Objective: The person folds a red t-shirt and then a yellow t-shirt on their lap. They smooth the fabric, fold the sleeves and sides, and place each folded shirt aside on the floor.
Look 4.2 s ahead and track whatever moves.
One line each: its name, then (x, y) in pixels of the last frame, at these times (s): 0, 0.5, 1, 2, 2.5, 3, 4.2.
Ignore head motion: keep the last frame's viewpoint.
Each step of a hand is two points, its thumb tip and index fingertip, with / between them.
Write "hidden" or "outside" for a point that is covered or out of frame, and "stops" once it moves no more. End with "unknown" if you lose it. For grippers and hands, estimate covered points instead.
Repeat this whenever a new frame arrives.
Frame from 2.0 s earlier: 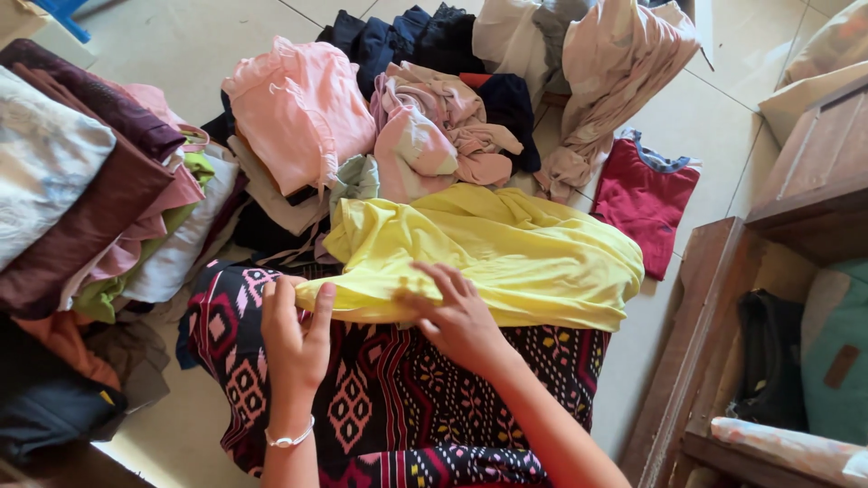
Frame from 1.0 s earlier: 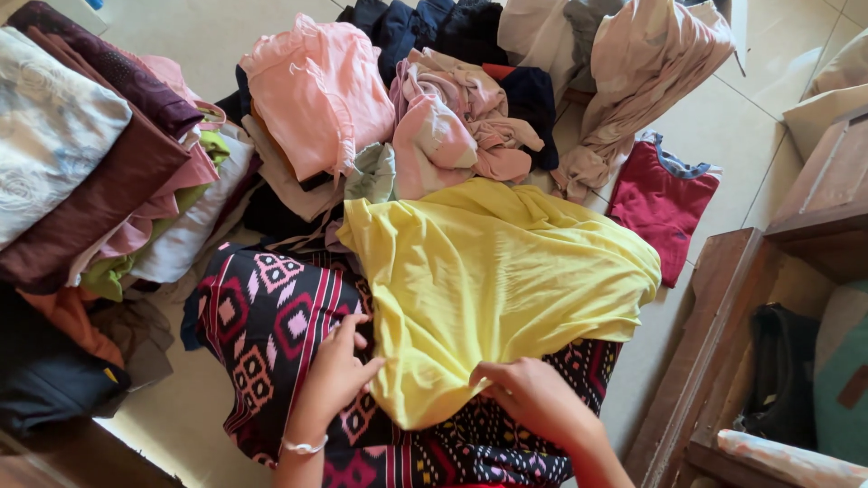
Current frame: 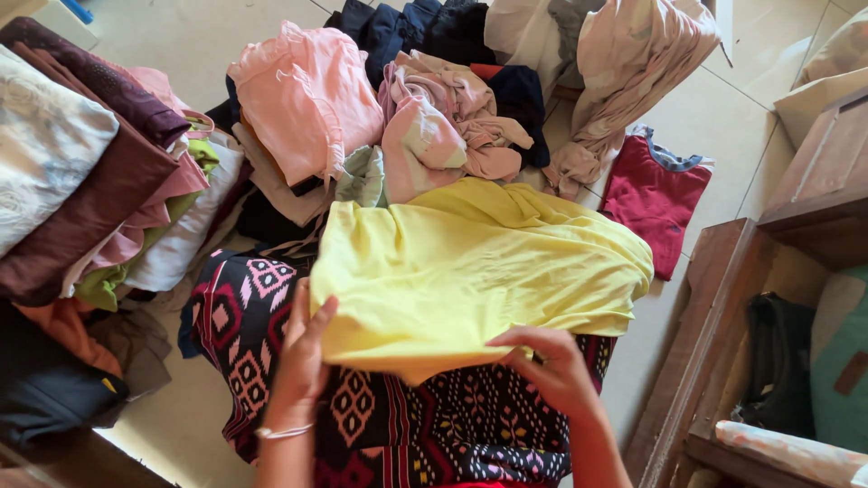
yellow t-shirt: (475, 278) (436, 300) (454, 279) (463, 184) (445, 124) (417, 292) (411, 311)
left hand: (336, 303)/(329, 269) (214, 322)/(178, 305) (389, 406)/(386, 352) (239, 145)/(242, 139) (71, 102)/(72, 67) (168, 401)/(197, 394) (349, 213)/(328, 234)
right hand: (502, 352)/(492, 348) (409, 419)/(399, 415) (635, 323)/(626, 309) (715, 108)/(717, 104) (839, 132)/(850, 119) (655, 361)/(661, 329) (513, 206)/(527, 215)

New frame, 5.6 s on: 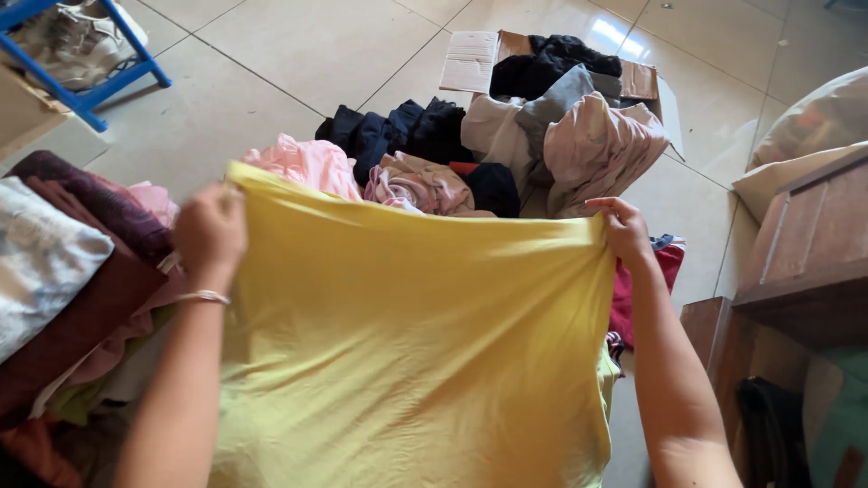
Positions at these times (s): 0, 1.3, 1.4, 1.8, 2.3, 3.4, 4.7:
yellow t-shirt: (414, 352) (396, 318) (396, 315) (396, 321) (373, 310) (350, 319) (364, 340)
left hand: (236, 195)/(234, 205) (246, 169)/(242, 175) (249, 162)/(251, 170) (260, 170)/(256, 167) (255, 154)/(249, 144) (233, 195)/(239, 172) (243, 212)/(243, 195)
right hand: (604, 211)/(587, 202) (551, 222)/(548, 214) (568, 205)/(562, 199) (566, 225)/(579, 215) (342, 173)/(332, 149) (352, 202)/(353, 183) (339, 251)/(328, 230)

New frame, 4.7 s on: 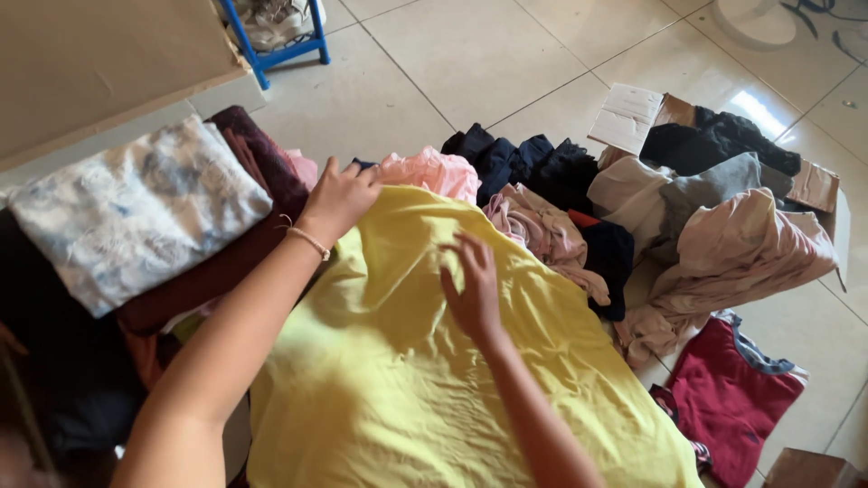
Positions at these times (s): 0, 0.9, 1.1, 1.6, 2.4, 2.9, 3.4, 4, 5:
yellow t-shirt: (441, 359) (468, 392) (467, 397) (465, 400) (467, 406) (466, 407) (468, 390) (458, 372) (498, 419)
left hand: (367, 200)/(373, 185) (236, 375)/(232, 371) (253, 401)/(256, 357) (233, 377)/(213, 371) (232, 425)/(225, 420) outside/(264, 479) (231, 452)/(225, 440) (251, 357)/(252, 355) (217, 377)/(221, 343)
right hand: (448, 268)/(446, 246) outside outside outside outside outside outside outside outside

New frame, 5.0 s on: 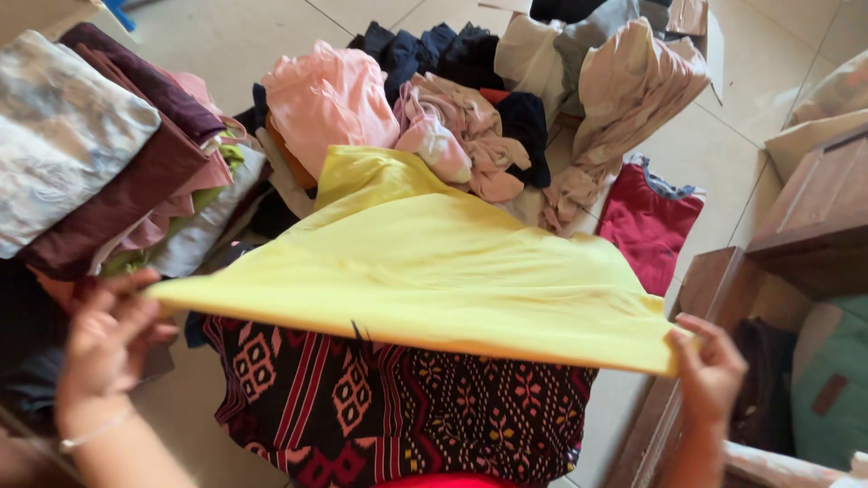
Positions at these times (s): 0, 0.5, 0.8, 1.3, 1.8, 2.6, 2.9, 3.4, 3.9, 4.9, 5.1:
yellow t-shirt: (434, 271) (432, 294) (429, 309) (422, 307) (420, 312) (424, 310) (426, 307) (427, 284) (422, 296) (414, 328) (416, 334)
left hand: (156, 301)/(150, 272) (166, 323)/(144, 318) (223, 360)/(211, 345) (240, 263)/(238, 264) (322, 237)/(323, 225) (312, 200)/(294, 194) (324, 186)/(306, 188) (287, 130)/(288, 146) (214, 203)/(220, 192) (243, 256)/(222, 260) (247, 244)/(232, 258)
right hand: (676, 328)/(684, 318) (707, 381)/(723, 372) (637, 399)/(647, 384) (545, 253)/(540, 232) (352, 176)/(362, 167) (320, 129)/(323, 104) (478, 166)/(487, 162) (634, 220)/(636, 215) (703, 296)/(702, 300) (656, 327)/(653, 316) (633, 305)/(630, 300)

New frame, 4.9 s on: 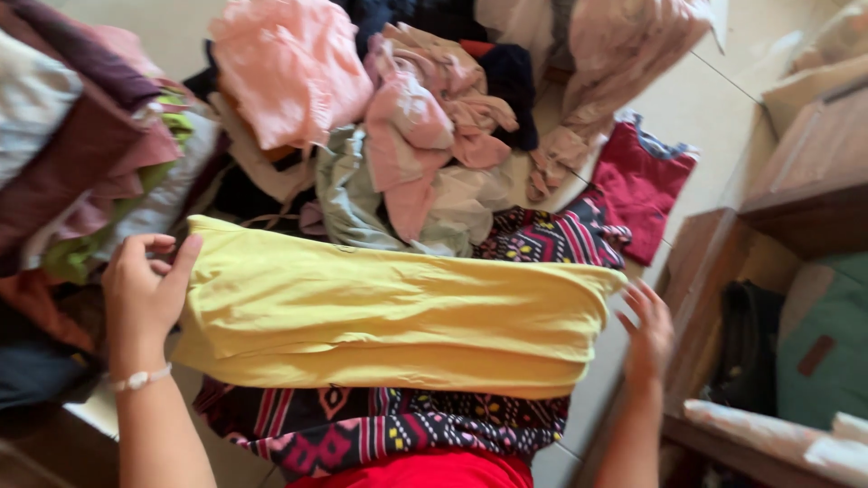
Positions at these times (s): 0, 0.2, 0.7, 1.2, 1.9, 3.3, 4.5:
yellow t-shirt: (391, 312) (394, 317) (396, 313) (415, 310) (410, 302) (429, 314) (406, 306)
left hand: (195, 243)/(172, 248) (202, 229)/(185, 245) (197, 209)/(188, 210) (261, 262)/(247, 230) (199, 191)/(197, 201) (188, 365)/(189, 349) (174, 359)/(170, 355)
right hand: (642, 300)/(640, 287) (619, 278)/(616, 272) (631, 254)/(621, 268) (606, 318)/(587, 311) (661, 266)/(663, 281) (640, 311)/(635, 300) (333, 329)/(322, 285)

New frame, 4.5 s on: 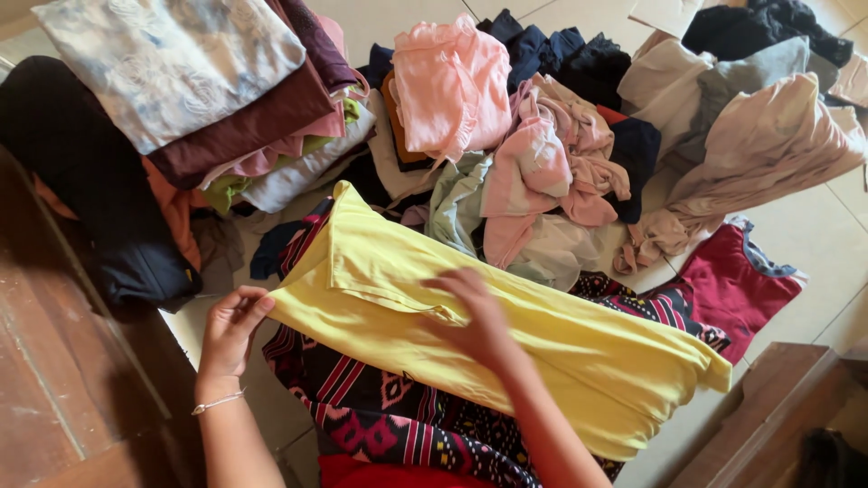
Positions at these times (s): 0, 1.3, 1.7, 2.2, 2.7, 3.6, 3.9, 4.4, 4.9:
yellow t-shirt: (488, 325) (483, 324) (485, 321) (496, 322) (487, 324) (470, 320) (468, 317) (481, 328) (455, 313)
left hand: (270, 300)/(267, 295) (277, 293)/(272, 276) (340, 266)/(346, 259) (357, 250)/(346, 216) (343, 211)/(363, 195) (330, 178)/(329, 176) (321, 186)/(326, 186) (386, 263)/(377, 222) (560, 348)/(571, 341)
right hand: (427, 323)/(430, 280) (381, 263)/(397, 253) (412, 249)/(419, 202) (374, 343)/(356, 349) (423, 247)/(423, 240) (614, 309)/(616, 293) (706, 395)/(703, 390) (689, 429)/(689, 405) (552, 436)/(567, 371)

